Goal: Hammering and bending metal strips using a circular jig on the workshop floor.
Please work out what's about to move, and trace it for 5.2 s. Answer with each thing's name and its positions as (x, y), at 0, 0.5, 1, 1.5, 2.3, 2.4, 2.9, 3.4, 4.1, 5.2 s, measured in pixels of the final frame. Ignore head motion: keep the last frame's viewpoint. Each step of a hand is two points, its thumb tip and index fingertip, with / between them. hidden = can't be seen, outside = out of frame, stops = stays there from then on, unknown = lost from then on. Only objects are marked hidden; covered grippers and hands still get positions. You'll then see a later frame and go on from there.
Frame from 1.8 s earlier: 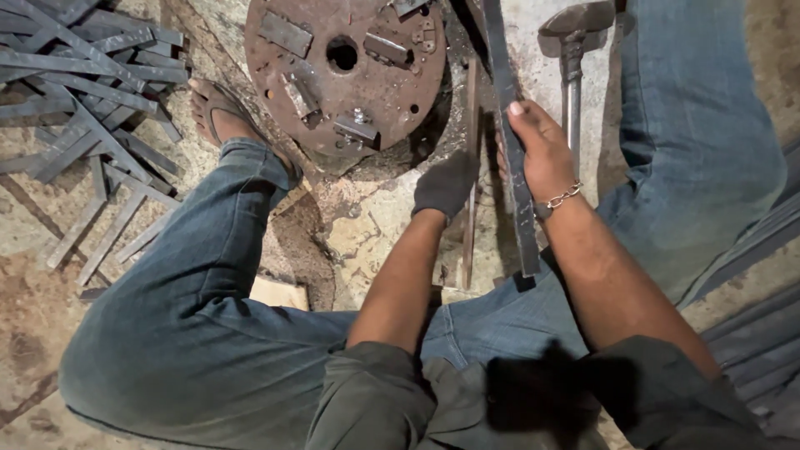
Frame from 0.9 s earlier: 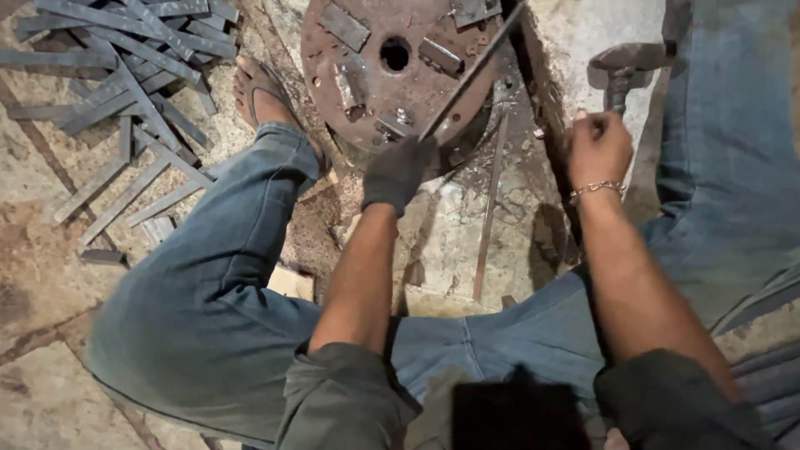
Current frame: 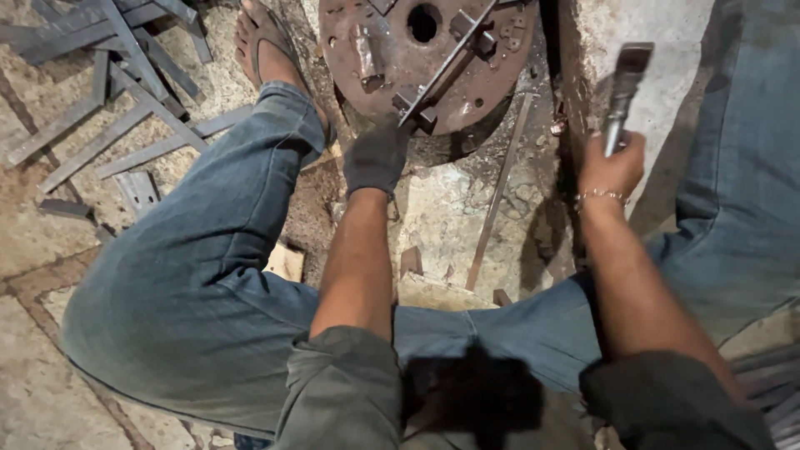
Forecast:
steel hammer: (621, 100) (474, 115) (598, 135) (522, 124) (484, 126) (509, 123) (547, 114) (624, 124) (656, 138) (656, 138)
flat blue-gray metal strip: (446, 67) (451, 68) (453, 67) (449, 68) (439, 84) (447, 75) (436, 66) (484, 57) (619, 150) (582, 148)
long rusty brown metal bar: (499, 190) (499, 190) (499, 190) (499, 190) (499, 190) (499, 190) (499, 190) (499, 190) (496, 208) (555, 158)
left hand: (413, 122)/(398, 125) (412, 122)/(398, 127) (408, 124)/(400, 131) (408, 124)/(399, 133) (411, 123)/(397, 131) (410, 124)/(396, 130) (409, 123)/(401, 119) (466, 123)/(475, 152) (509, 202)/(484, 198) (561, 107)/(558, 94)
right hand: (604, 135)/(624, 135) (473, 139)/(496, 136) (513, 157)/(528, 152) (486, 157)/(505, 142) (470, 166)/(493, 156) (475, 161)/(502, 154) (525, 157)/(550, 160) (576, 133)/(603, 115) (623, 159)/(614, 158) (585, 151)/(579, 160)

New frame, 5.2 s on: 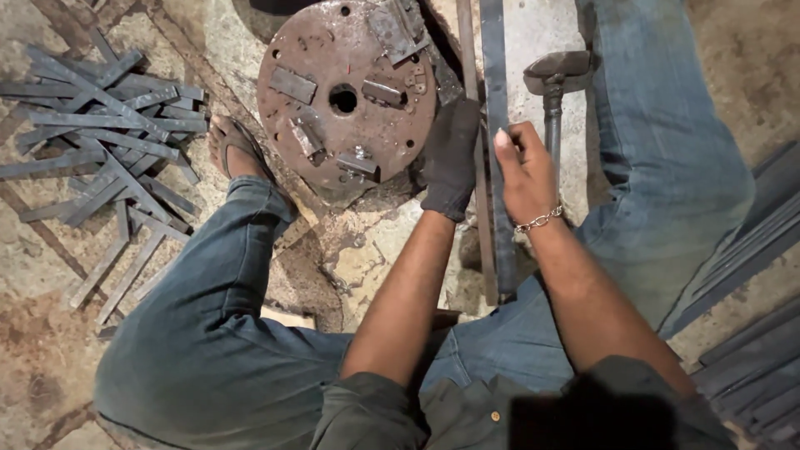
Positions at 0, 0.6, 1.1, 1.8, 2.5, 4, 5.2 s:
steel hammer: (552, 112) (552, 112) (552, 112) (552, 112) (552, 112) (552, 112) (464, 142)
flat blue-gray metal strip: (499, 135) (501, 132) (501, 136) (498, 140) (502, 122) (426, 105) (387, 117)
long rusty brown metal bar: (479, 150) (485, 151) (484, 152) (482, 154) (448, 173) (412, 209) (412, 209)
left hand: (469, 109)/(471, 99) (476, 107)/(479, 101) (475, 103)/(481, 102) (475, 107)/(479, 108) (454, 167)/(445, 175) (388, 166)/(374, 164) (370, 164)/(363, 169)
right hand: (500, 137)/(503, 145) (500, 129)/(503, 140) (500, 124)/(503, 134) (497, 125)/(499, 135) (500, 125)/(503, 134) (420, 110)/(423, 121) (484, 165)/(501, 157)

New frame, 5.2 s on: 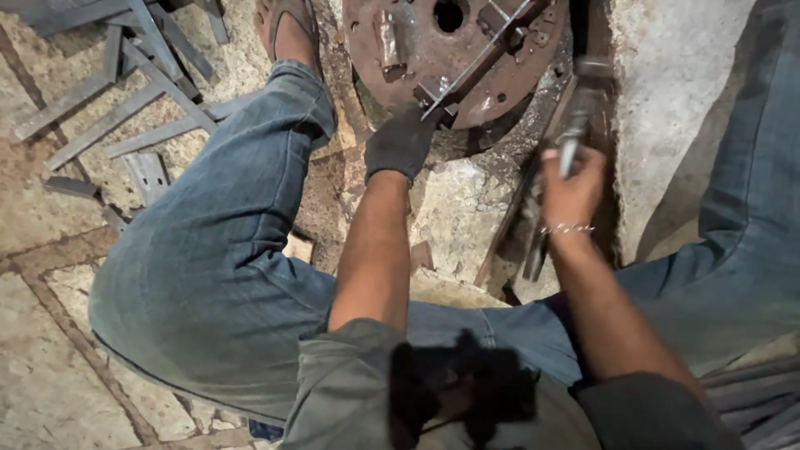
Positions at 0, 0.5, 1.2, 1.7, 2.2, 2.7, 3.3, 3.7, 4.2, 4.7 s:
steel hammer: (578, 122) (499, 127) (544, 123) (488, 139) (485, 119) (510, 100) (506, 126) (514, 110) (503, 114) (624, 86)
flat blue-gray metal strip: (478, 60) (469, 63) (478, 65) (477, 62) (484, 58) (473, 71) (472, 66) (478, 55) (484, 50) (489, 39)
left hand: (440, 107)/(423, 109) (436, 111)/(421, 111) (437, 108)/(435, 117) (436, 107)/(425, 108) (430, 119)/(420, 123) (426, 124)/(411, 129) (441, 104)/(427, 111) (445, 104)/(432, 107) (440, 107)/(423, 111) (442, 107)/(421, 102)
right hand: (554, 152)/(573, 150) (502, 154)/(519, 160) (515, 161)/(541, 144) (481, 169)/(508, 158) (492, 146)/(519, 139) (503, 141)/(527, 139) (492, 162)/(516, 156) (501, 156)/(523, 150) (491, 150)/(518, 145) (593, 121)/(616, 128)

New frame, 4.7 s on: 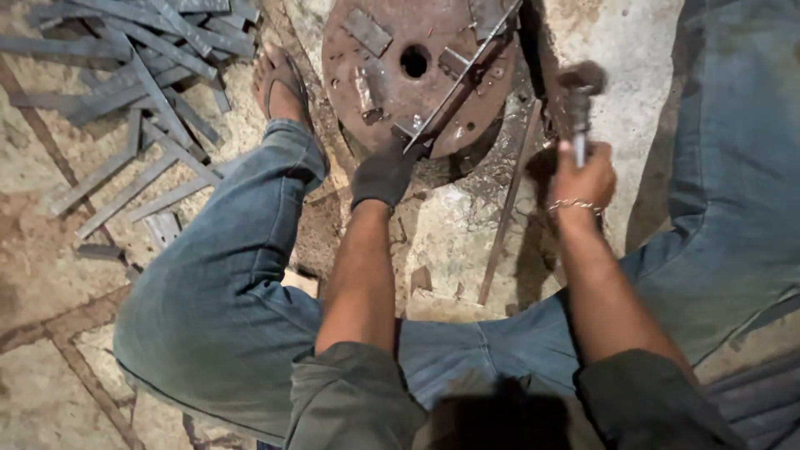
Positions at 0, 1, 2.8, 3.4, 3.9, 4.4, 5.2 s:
steel hammer: (580, 115) (639, 188) stops
flat blue-gray metal strip: (456, 85) (598, 148) hidden (550, 196) (551, 191) (563, 176) (553, 182)
long rusty brown metal bar: (511, 202) (511, 202) hidden (536, 174) (539, 174) (547, 181) (540, 174)
left hand: (420, 146)/(404, 143) (571, 151)/(579, 188) (238, 200)/(233, 185) (532, 162)/(532, 150) (536, 165)/(538, 159) (549, 163)/(542, 147) (545, 165)/(531, 148)
right hand: (562, 147)/(585, 151) (604, 126)/(602, 111) (523, 122)/(511, 117) (561, 179)/(557, 162) (556, 179)/(554, 162) (567, 168)/(562, 150) (551, 182)/(563, 159)

